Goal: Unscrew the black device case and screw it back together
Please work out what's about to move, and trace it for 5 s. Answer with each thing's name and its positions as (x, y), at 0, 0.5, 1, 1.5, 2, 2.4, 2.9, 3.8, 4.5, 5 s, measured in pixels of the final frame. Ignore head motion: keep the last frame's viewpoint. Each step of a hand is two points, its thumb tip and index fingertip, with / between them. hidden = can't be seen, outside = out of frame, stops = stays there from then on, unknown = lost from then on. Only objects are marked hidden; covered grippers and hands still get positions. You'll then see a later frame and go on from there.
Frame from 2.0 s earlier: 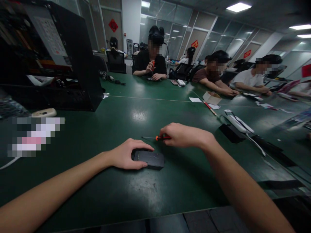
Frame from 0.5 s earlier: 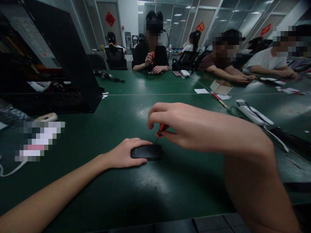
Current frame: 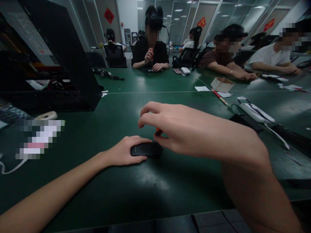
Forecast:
orange and black screwdriver: (158, 133) (158, 127) (161, 133) (160, 129) (159, 129) (159, 130) (153, 136) (152, 137) (152, 137) (152, 140)
right hand: (154, 134)/(146, 131) (153, 128)/(147, 124) (154, 128)/(149, 123) (155, 125)/(152, 127) (160, 126)/(147, 126) (155, 127)/(152, 129) (150, 135)/(152, 140) (148, 141)/(144, 141) (147, 140)/(143, 140) (144, 143)/(135, 148)

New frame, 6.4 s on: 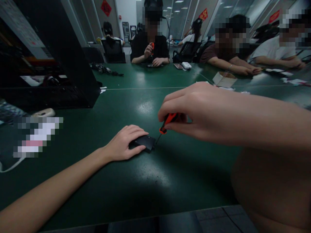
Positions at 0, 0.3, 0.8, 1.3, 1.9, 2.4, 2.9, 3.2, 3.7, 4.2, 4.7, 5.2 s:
orange and black screwdriver: (165, 127) (162, 127) (172, 136) (180, 151) (171, 134) (167, 137) (170, 132) (168, 135) (171, 130) (171, 131) (165, 134) (157, 135)
right hand: (165, 122)/(168, 125) (158, 124)/(166, 128) (174, 139)/(171, 137) (180, 155)/(175, 156) (166, 144)/(174, 136) (161, 145)/(168, 138) (163, 137)/(172, 133) (160, 140)/(169, 138) (164, 136)/(173, 132) (166, 135)/(173, 133) (160, 139)/(164, 135) (158, 137)/(156, 131)

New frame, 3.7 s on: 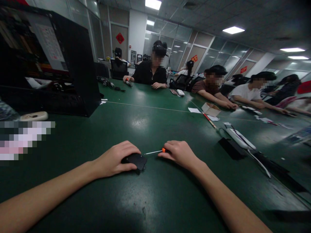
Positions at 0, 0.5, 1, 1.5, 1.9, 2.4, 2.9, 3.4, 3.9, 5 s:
orange and black screwdriver: (164, 150) (164, 152) (158, 154) (151, 154) (146, 155) (151, 154) (156, 152) (155, 149) stops
black device case with green circuit board: (137, 168) (137, 168) (137, 168) (137, 167) (137, 168) (137, 166) (136, 166) (133, 159) stops
flat black case cover: (136, 160) (136, 160) (136, 160) (136, 159) (136, 160) (136, 158) (135, 158) (127, 142) (120, 131) (122, 133)
left hand: (137, 168)/(141, 156) (136, 168)/(141, 156) (137, 168)/(141, 156) (137, 169)/(143, 153) (136, 168)/(143, 155) (137, 167)/(141, 151) (136, 166)/(138, 153) (129, 144)/(132, 143) (122, 128)/(125, 136) (129, 136)/(130, 136)
right hand: (158, 155)/(166, 153) (159, 155)/(166, 153) (154, 159)/(157, 154) (152, 156)/(150, 149) (148, 158)/(143, 154) (151, 158)/(147, 152) (158, 154)/(156, 151) (154, 152)/(155, 151) (154, 152)/(154, 150) (154, 152)/(153, 146)

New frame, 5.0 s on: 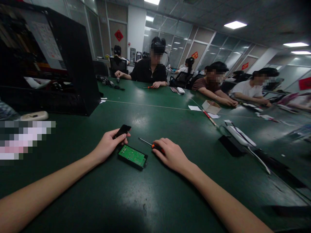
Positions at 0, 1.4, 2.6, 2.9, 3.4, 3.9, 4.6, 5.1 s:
black device case with green circuit board: (133, 157) (132, 157) (182, 173) (230, 172) (243, 169) (263, 181) stops
flat black case cover: (122, 132) (126, 136) (126, 136) (126, 135) (131, 140) (142, 163) (145, 163) (192, 158)
left hand: (129, 135)/(130, 135) (132, 139)/(132, 138) (131, 138)/(131, 143) (129, 138)/(131, 136) (134, 143)/(136, 140) (141, 163)/(142, 163) (140, 158)/(140, 156) (141, 161)/(143, 158)
right hand: (154, 150)/(153, 145) (135, 173)/(130, 156) (192, 187)/(183, 173) (236, 188)/(232, 167) (245, 179)/(246, 165) (215, 176)/(212, 160) (149, 163)/(143, 161) (199, 166)/(193, 159)

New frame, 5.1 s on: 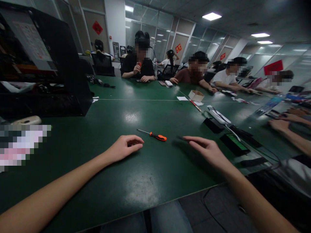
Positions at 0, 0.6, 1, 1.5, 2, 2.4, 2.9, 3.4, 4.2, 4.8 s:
flat black case cover: (183, 138) (234, 138) (234, 139) (233, 138) (236, 138) (236, 138) (233, 139) stops
closed black device case: (213, 126) (213, 126) (213, 126) (213, 126) (213, 126) (213, 126) (213, 126) (213, 126) (213, 126) (156, 146)
left hand: (143, 146)/(144, 144) (142, 145)/(143, 148) (143, 145)/(143, 149) (143, 145)/(144, 149) (143, 146)/(144, 149) (143, 146)/(144, 149) (143, 146)/(144, 149) (143, 147)/(144, 150) (143, 146)/(144, 149) (140, 140)/(142, 131)
right hand: (189, 142)/(184, 139) (235, 141)/(234, 139) (235, 141)/(234, 140) (230, 140)/(233, 139) (235, 134)/(237, 137) (230, 125)/(232, 130) (223, 126)/(228, 134) (234, 123)/(229, 132) (212, 125)/(220, 126) (160, 152)/(165, 149)

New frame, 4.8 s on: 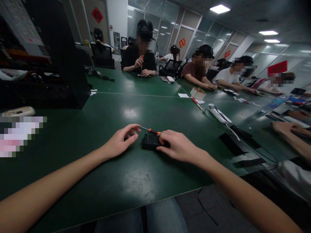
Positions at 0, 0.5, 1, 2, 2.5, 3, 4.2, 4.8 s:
orange and black screwdriver: (152, 131) (154, 130) (159, 118) (166, 124) (164, 121) (163, 122) (164, 123) (165, 124)
closed black device case: (155, 142) (143, 142) stops
left hand: (138, 135)/(141, 127) (141, 146)/(144, 137) stops
right hand: (158, 149)/(163, 146) (154, 128)/(154, 130) (160, 119)/(161, 114) (161, 131)/(175, 107) (159, 128)/(172, 101) (159, 130)/(171, 101) (158, 131)/(174, 105) (158, 132)/(175, 108)

